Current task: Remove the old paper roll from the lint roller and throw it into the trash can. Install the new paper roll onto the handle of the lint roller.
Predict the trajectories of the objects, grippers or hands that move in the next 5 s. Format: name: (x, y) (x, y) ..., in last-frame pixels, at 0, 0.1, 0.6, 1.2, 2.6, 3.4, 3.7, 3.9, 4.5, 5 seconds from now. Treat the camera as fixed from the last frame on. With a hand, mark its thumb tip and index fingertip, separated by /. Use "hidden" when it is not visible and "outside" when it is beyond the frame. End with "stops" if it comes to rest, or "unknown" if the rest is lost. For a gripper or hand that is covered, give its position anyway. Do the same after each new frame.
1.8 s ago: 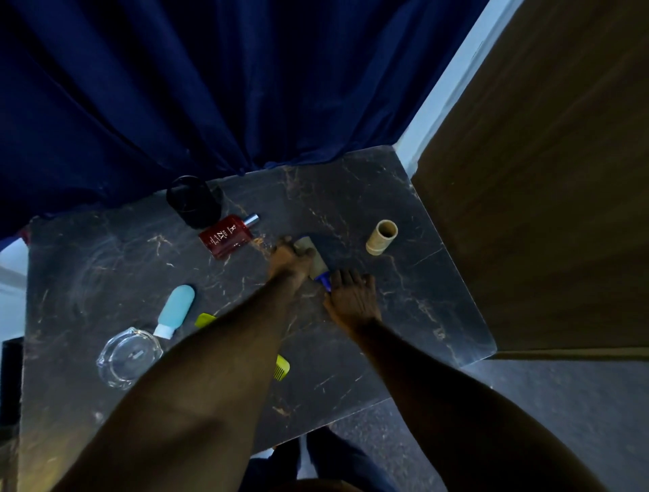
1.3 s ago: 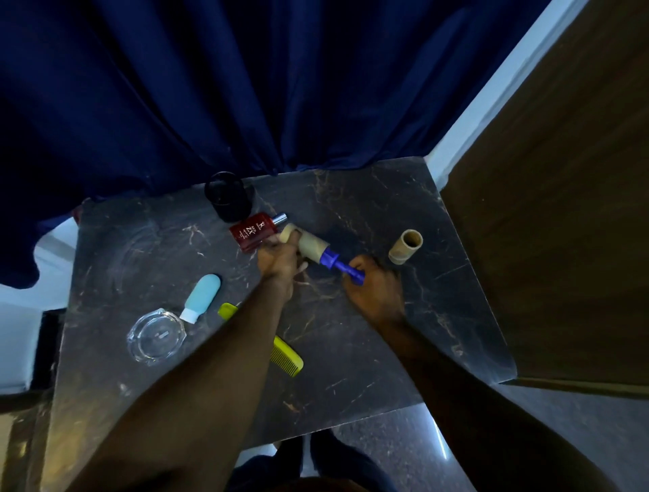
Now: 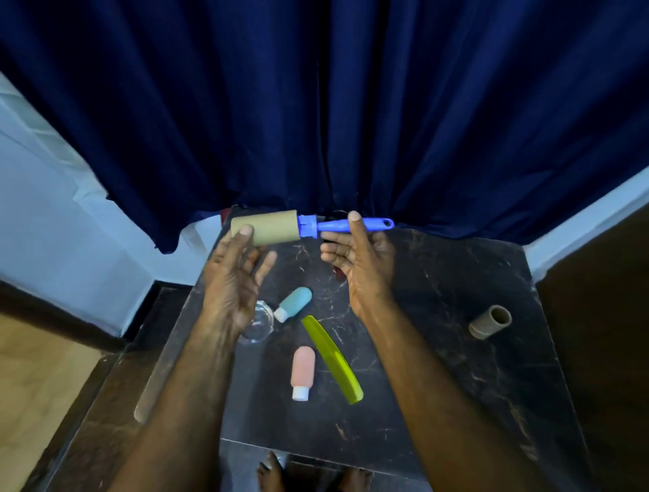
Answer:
blue lint roller handle: (318, 226) (303, 223) (178, 225) (84, 244) outside outside (2, 450) (12, 435) (107, 349) (251, 302)
plain brown paper roll: (266, 227) (247, 228) (135, 245) (40, 266) outside outside outside outside hidden hidden
left hand: (251, 230)/(248, 228) (230, 225)/(231, 226) (91, 237)/(118, 252) outside outside outside outside outside (31, 391)/(65, 373) (173, 283)/(195, 278)
right hand: (351, 217)/(340, 225) (338, 212)/(330, 222) (198, 219)/(201, 216) (108, 236)/(113, 231) outside outside (12, 431)/(14, 426) (26, 414)/(25, 409) (125, 333)/(125, 330) (265, 293)/(268, 291)

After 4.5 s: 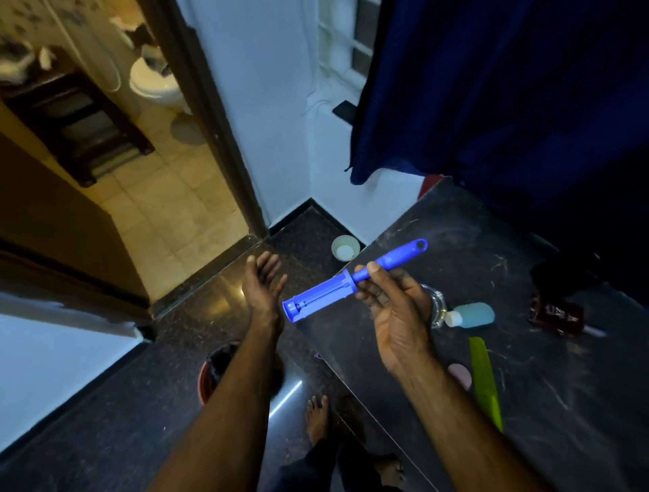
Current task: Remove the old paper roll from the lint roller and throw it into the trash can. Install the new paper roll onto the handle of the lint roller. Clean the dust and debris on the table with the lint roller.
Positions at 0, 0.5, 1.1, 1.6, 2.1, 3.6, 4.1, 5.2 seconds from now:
blue lint roller handle: (356, 278) (514, 325) outside outside outside outside outside (646, 448)
paper roll with white spiral stripe: outside outside outside outside outside outside outside (616, 396)
left hand: (256, 258)/(273, 256) (406, 239)/(419, 242) (618, 326)/(627, 335) outside outside outside outside (648, 398)/(636, 397)
right hand: (369, 271)/(373, 268) (533, 324)/(541, 325) outside outside outside outside outside (643, 478)/(637, 489)

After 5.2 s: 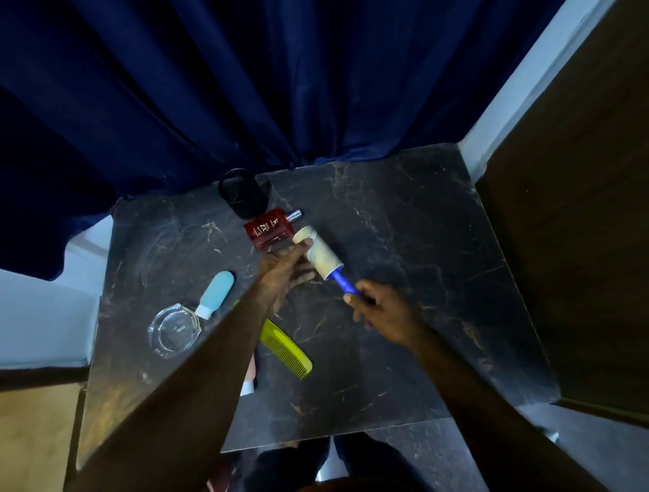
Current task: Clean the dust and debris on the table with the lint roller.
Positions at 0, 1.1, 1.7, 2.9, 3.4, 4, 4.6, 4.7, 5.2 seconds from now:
blue lint roller handle: (337, 275) (345, 288) (389, 276) (461, 284) (387, 278) (335, 289) (365, 280) (377, 278) (439, 282)
paper roll with white spiral stripe: (317, 252) (331, 262) (383, 249) (467, 257) (379, 251) (319, 265) (355, 253) (370, 251) (443, 254)
left hand: (311, 244)/(313, 247) (331, 308)/(298, 244) stops
right hand: (347, 296)/(354, 304) (350, 308)/(363, 297) (390, 299)/(397, 298) (457, 299)/(458, 309) (392, 298)/(398, 302) (344, 309)/(356, 300) (358, 322)/(368, 311) (371, 320)/(382, 311) (434, 298)/(437, 308)

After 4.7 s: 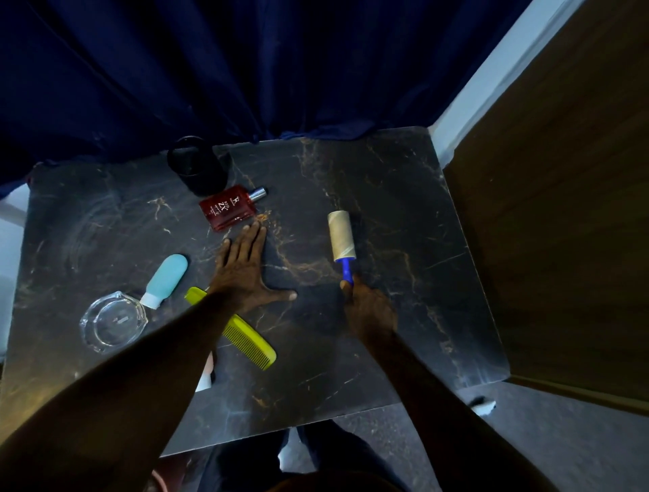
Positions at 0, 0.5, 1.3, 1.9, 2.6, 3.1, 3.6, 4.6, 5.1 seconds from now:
blue lint roller handle: (346, 264) (407, 268) (447, 285) (402, 264) (318, 265) (300, 273) (310, 269) (424, 281) (443, 294)
paper roll with white spiral stripe: (342, 235) (411, 240) (460, 260) (407, 237) (309, 237) (286, 245) (302, 240) (434, 255) (456, 268)
right hand: (338, 307)/(350, 298) (403, 284)/(404, 294) (440, 296)/(443, 300) (400, 281)/(402, 291) (324, 287)/(326, 279) (308, 301)/(318, 282) (307, 302)/(318, 291) (415, 295)/(417, 300) (432, 302)/(431, 312)

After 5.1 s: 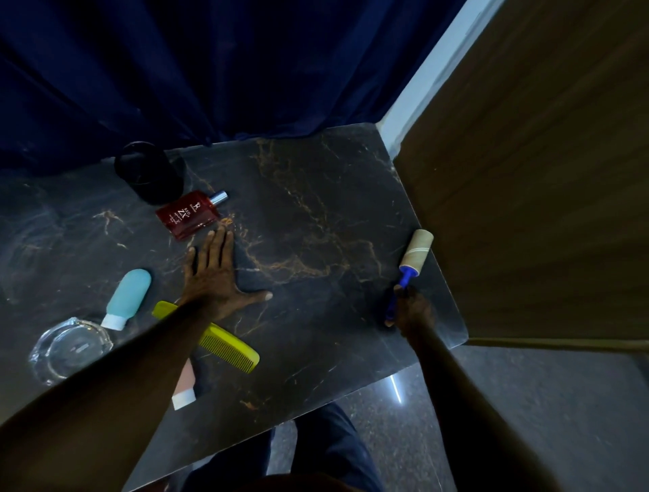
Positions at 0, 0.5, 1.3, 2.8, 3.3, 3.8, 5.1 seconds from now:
blue lint roller handle: (407, 275) (363, 257) (269, 268) (374, 249) (395, 259) (417, 269) (283, 252)
paper roll with white spiral stripe: (416, 251) (367, 230) (252, 242) (378, 224) (403, 236) (429, 249) (269, 226)
right hand: (398, 284)/(398, 293) (358, 270)/(363, 271) (281, 301)/(290, 288) (369, 262)/(369, 266) unknown

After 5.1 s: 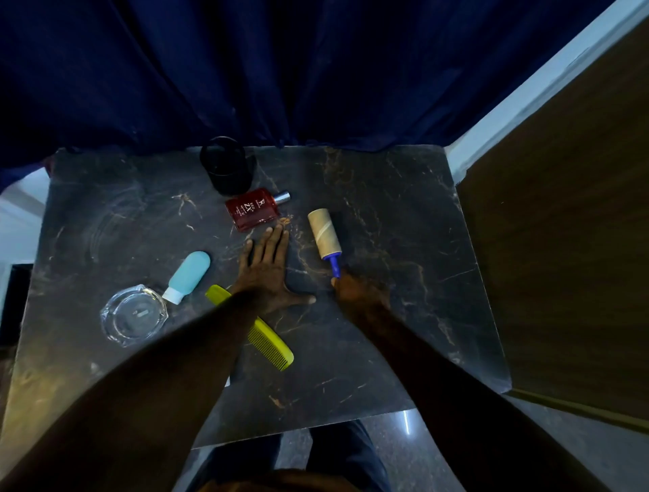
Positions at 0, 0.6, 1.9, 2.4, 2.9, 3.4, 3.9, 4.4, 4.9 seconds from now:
blue lint roller handle: (333, 260) (327, 262) hidden hidden (428, 281) (374, 262) (347, 260) (344, 261) (340, 261)
paper roll with white spiral stripe: (324, 232) (319, 235) hidden hidden (440, 257) (374, 234) (342, 233) (340, 233) (336, 232)
right hand: (337, 278)/(342, 276) (330, 290)/(342, 283) unknown

